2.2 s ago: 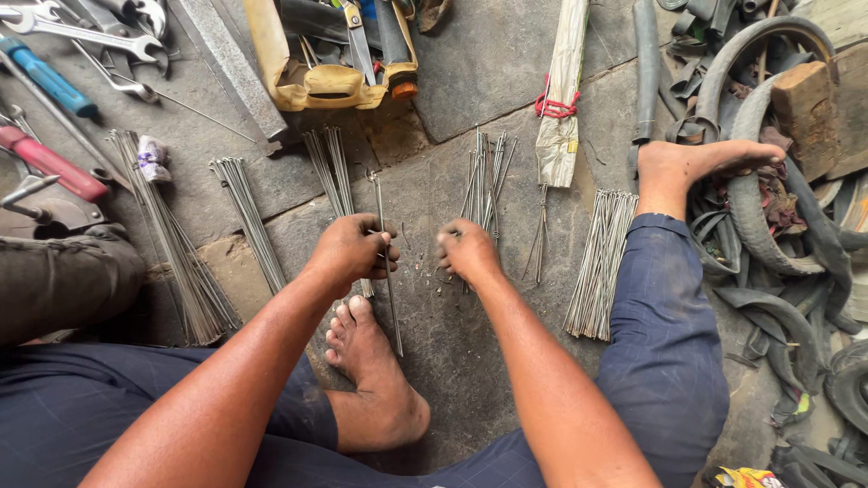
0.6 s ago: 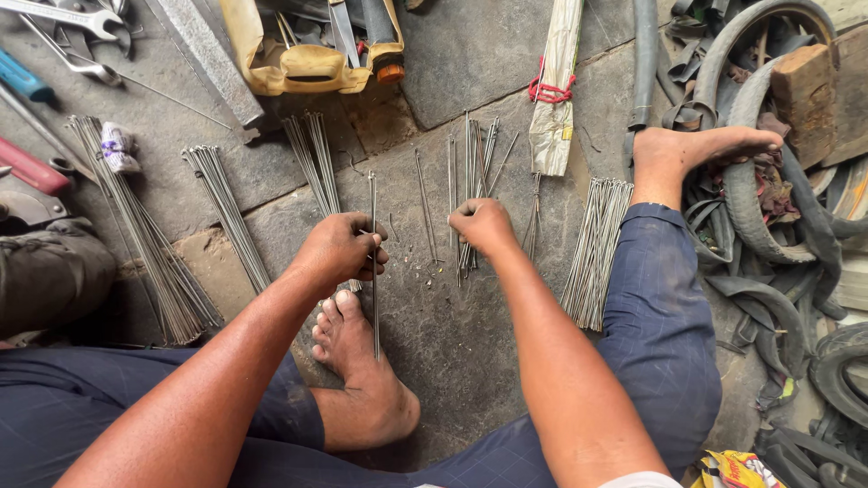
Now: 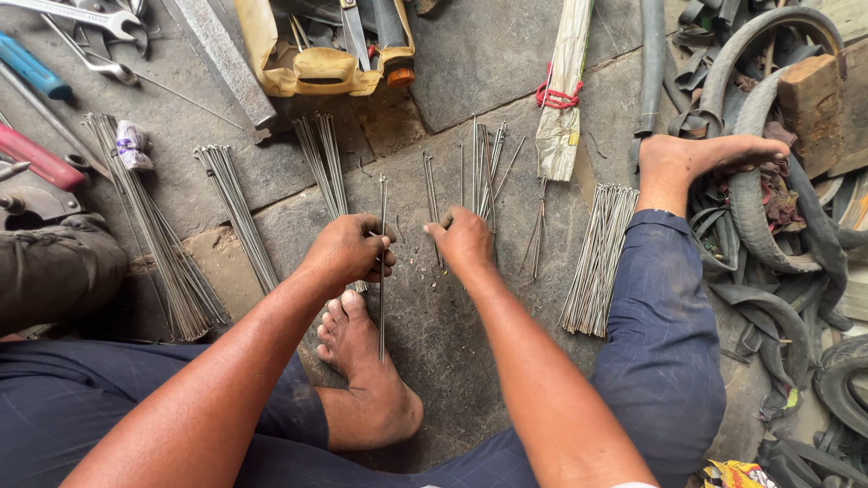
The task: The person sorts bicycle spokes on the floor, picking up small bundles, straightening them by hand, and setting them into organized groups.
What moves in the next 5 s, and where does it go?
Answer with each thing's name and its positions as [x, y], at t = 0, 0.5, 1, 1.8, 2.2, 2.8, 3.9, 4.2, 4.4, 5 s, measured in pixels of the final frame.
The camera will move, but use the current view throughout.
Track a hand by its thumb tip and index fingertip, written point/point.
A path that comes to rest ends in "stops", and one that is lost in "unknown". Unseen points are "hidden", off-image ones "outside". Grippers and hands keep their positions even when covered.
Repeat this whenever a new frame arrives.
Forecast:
thin bunch of steel spokes: [382, 268] [386, 266] [382, 266] [384, 274] [385, 275] [386, 270] [403, 227] stops
few rusty spokes: hidden hidden hidden hidden [494, 210] [438, 222] [417, 225] stops
few short spokes: [433, 207] [451, 203] [561, 223] [556, 230] stops
left hand: [386, 237]/[393, 242] [390, 236]/[398, 241] [388, 238]/[396, 242] [390, 243]/[396, 249] [392, 245]/[398, 251] [386, 235]/[394, 237] [397, 228]/[411, 206] stops
right hand: [428, 231]/[444, 234] [439, 229]/[450, 218] [507, 223]/[513, 209] [525, 234]/[546, 234] [494, 227]/[504, 223] [439, 245]/[442, 247] [398, 229]/[403, 235] [399, 226]/[402, 239] stops

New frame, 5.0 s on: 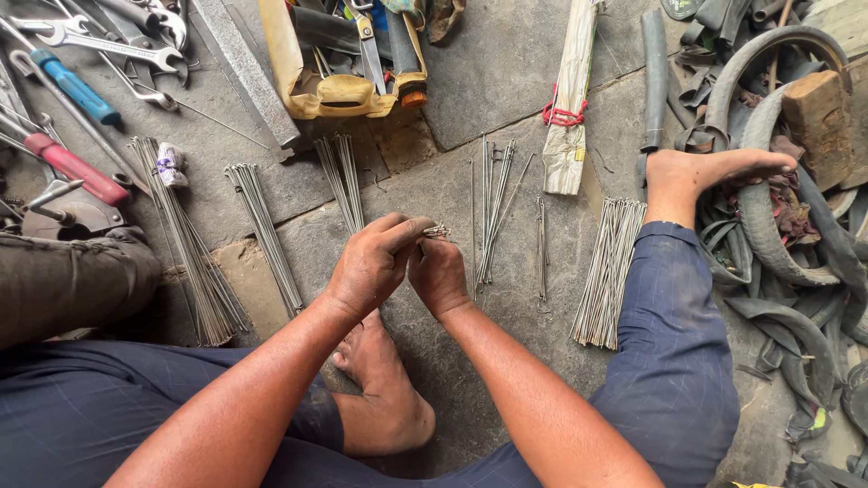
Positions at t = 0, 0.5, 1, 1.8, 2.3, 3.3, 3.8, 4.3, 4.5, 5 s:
thin bunch of steel spokes: [420, 241] [414, 235] [428, 273] [403, 268] [404, 273] [404, 279] [401, 279] [400, 279] [399, 275] [382, 219]
few rusty spokes: [434, 240] [419, 231] [438, 246] [450, 215] stops
single steel spoke: hidden hidden hidden hidden hidden [517, 226] [509, 229] [501, 233] [515, 236] [463, 224]
left hand: [414, 242]/[429, 221] [415, 228]/[421, 222] [429, 243]/[437, 244] [403, 243]/[411, 242] [402, 248]/[409, 249] [405, 252]/[412, 252] [404, 252]/[410, 253] [404, 252]/[411, 254] [402, 251]/[408, 253] [385, 216]/[394, 211]
right hand: [414, 240]/[415, 253] [425, 277]/[422, 275] [436, 308]/[426, 310] [464, 238]/[467, 232] [493, 232]/[501, 235] [517, 243]/[514, 244] [508, 253]/[508, 255] [498, 255]/[504, 256] [509, 251]/[508, 248] [453, 232]/[452, 226]

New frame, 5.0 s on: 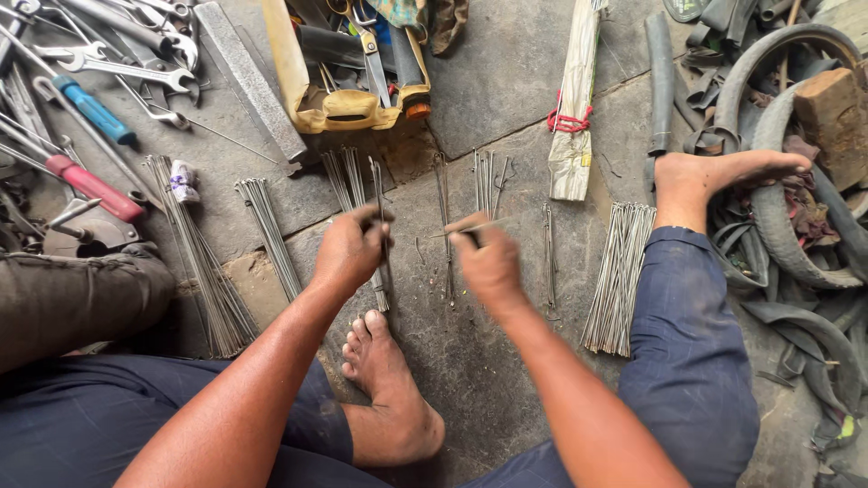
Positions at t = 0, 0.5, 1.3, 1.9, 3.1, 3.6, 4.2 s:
thin bunch of steel spokes: [381, 228] [412, 235] [389, 292] [417, 232] stops
single steel spoke: [464, 230] [436, 230] [465, 250] [459, 262] [405, 213] [385, 249] [437, 221]
thick bundle of steel spokes: [350, 192] [350, 192] [350, 192] [350, 192] [361, 241] [368, 256] [350, 239]
left hand: [385, 224]/[394, 219] [413, 235]/[422, 218] [400, 252]/[403, 250] [366, 211]/[329, 191] [348, 227]/[338, 226] [383, 246]/[377, 246] [395, 240]/[381, 223]
right hand: [454, 239]/[453, 233] [421, 238]/[423, 234] [467, 251]/[464, 244] [459, 271]/[452, 267] [388, 255]/[391, 254] [381, 273]/[382, 270] [408, 240]/[407, 232]

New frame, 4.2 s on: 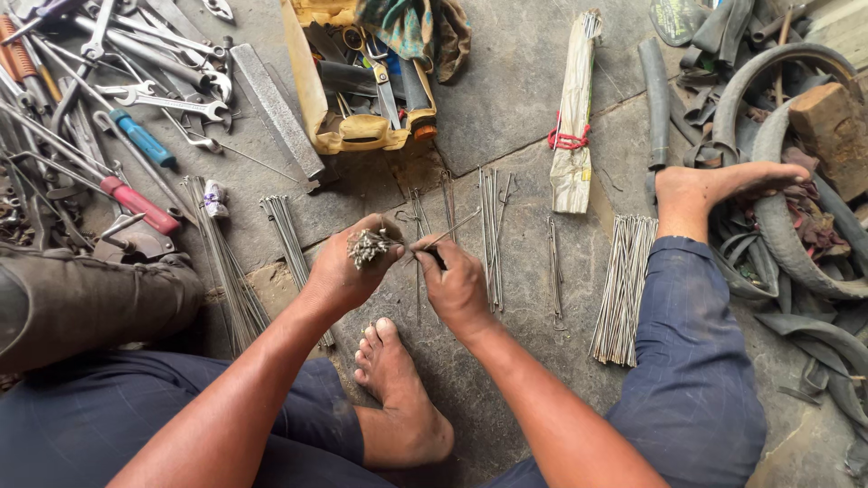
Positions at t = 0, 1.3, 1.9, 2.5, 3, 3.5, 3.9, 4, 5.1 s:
single steel spoke: [445, 235] [406, 233] [413, 299] [409, 301] [412, 296] [442, 261] [417, 254] [414, 256] hidden
thick bundle of steel spokes: [368, 252] [384, 238] [399, 299] [397, 301] [395, 295] [357, 284] [378, 306] [380, 305] [372, 273]
left hand: [407, 252]/[395, 238] [406, 242]/[395, 236] [409, 274]/[410, 275] [408, 275]/[406, 283] [406, 271]/[406, 273] [372, 253]/[362, 264] [395, 273]/[382, 284] [398, 274]/[386, 284] [379, 237]/[375, 250]
right hand: [419, 252]/[418, 246] [404, 252]/[402, 237] [420, 341]/[421, 336] [417, 342]/[411, 340] [421, 335]/[419, 339] [449, 281]/[448, 283] [422, 283]/[423, 285] [416, 283]/[416, 284] [379, 308]/[380, 298]

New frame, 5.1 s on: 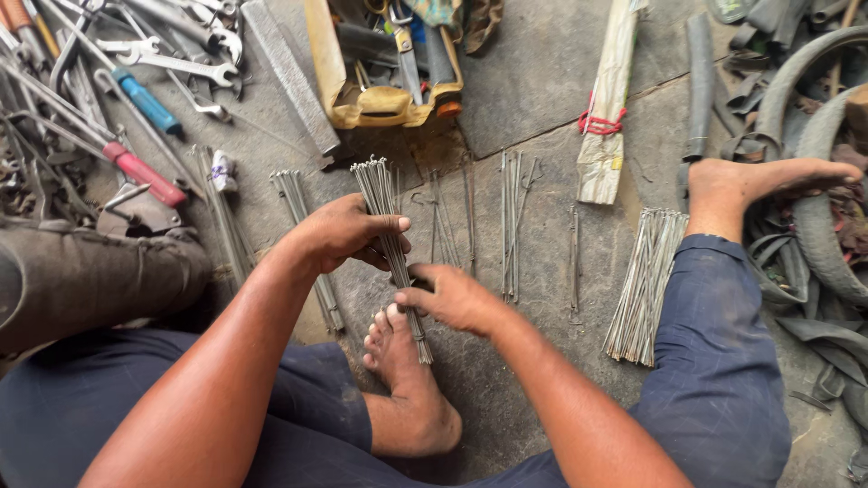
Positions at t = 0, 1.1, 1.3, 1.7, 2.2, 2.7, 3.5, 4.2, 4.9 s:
thick bundle of steel spokes: [396, 258] [404, 249] [413, 284] [411, 284] [407, 267] [360, 256] [347, 240] stops
single shiny spoke: hidden hidden hidden [515, 229] [530, 226] [528, 218] [424, 237] [383, 211] [393, 209]
single steel spoke: hidden [523, 230] [531, 224] [544, 234] stops
left hand: [405, 220]/[399, 233] [400, 234]/[393, 245] [409, 265]/[406, 275] [410, 256]/[407, 266] [406, 247]/[401, 259] [370, 242]/[344, 237] [425, 236]/[434, 228] [416, 232]/[419, 228] [412, 214]/[399, 224]
right hand: [400, 294]/[401, 282] [516, 247]/[521, 248] [530, 243]/[528, 244] [509, 243]/[517, 248] [524, 245]/[525, 242] [528, 255]/[518, 241] [453, 299]/[442, 301] [457, 310]/[452, 315] [482, 285]/[483, 278]

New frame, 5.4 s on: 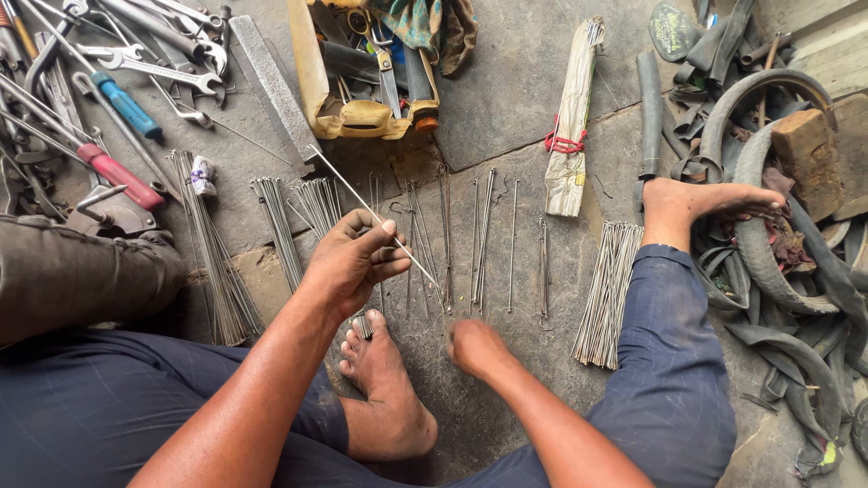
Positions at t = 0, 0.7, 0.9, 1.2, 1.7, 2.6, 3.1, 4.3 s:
single shiny spoke: [376, 218] [400, 238] [403, 242] [404, 242] [453, 243] [425, 244] [439, 258] [461, 242]
medium bundle of steel spokes: [282, 244] [282, 244] [282, 244] [282, 244] [282, 244] [282, 254] [282, 255] [311, 186]
left hand: [388, 223]/[383, 229] [414, 251]/[400, 258] [407, 247]/[411, 244] [406, 247]/[408, 246] [357, 239]/[360, 237] [290, 242]/[266, 253] [276, 220]/[266, 220] [336, 217]/[324, 188]
right hand: [451, 343]/[455, 340] [417, 296]/[411, 289] [417, 301]/[411, 296] [419, 305]/[411, 301] [448, 285]/[446, 277] [436, 296]/[435, 296] [438, 296]/[437, 288] [437, 267]/[435, 260]

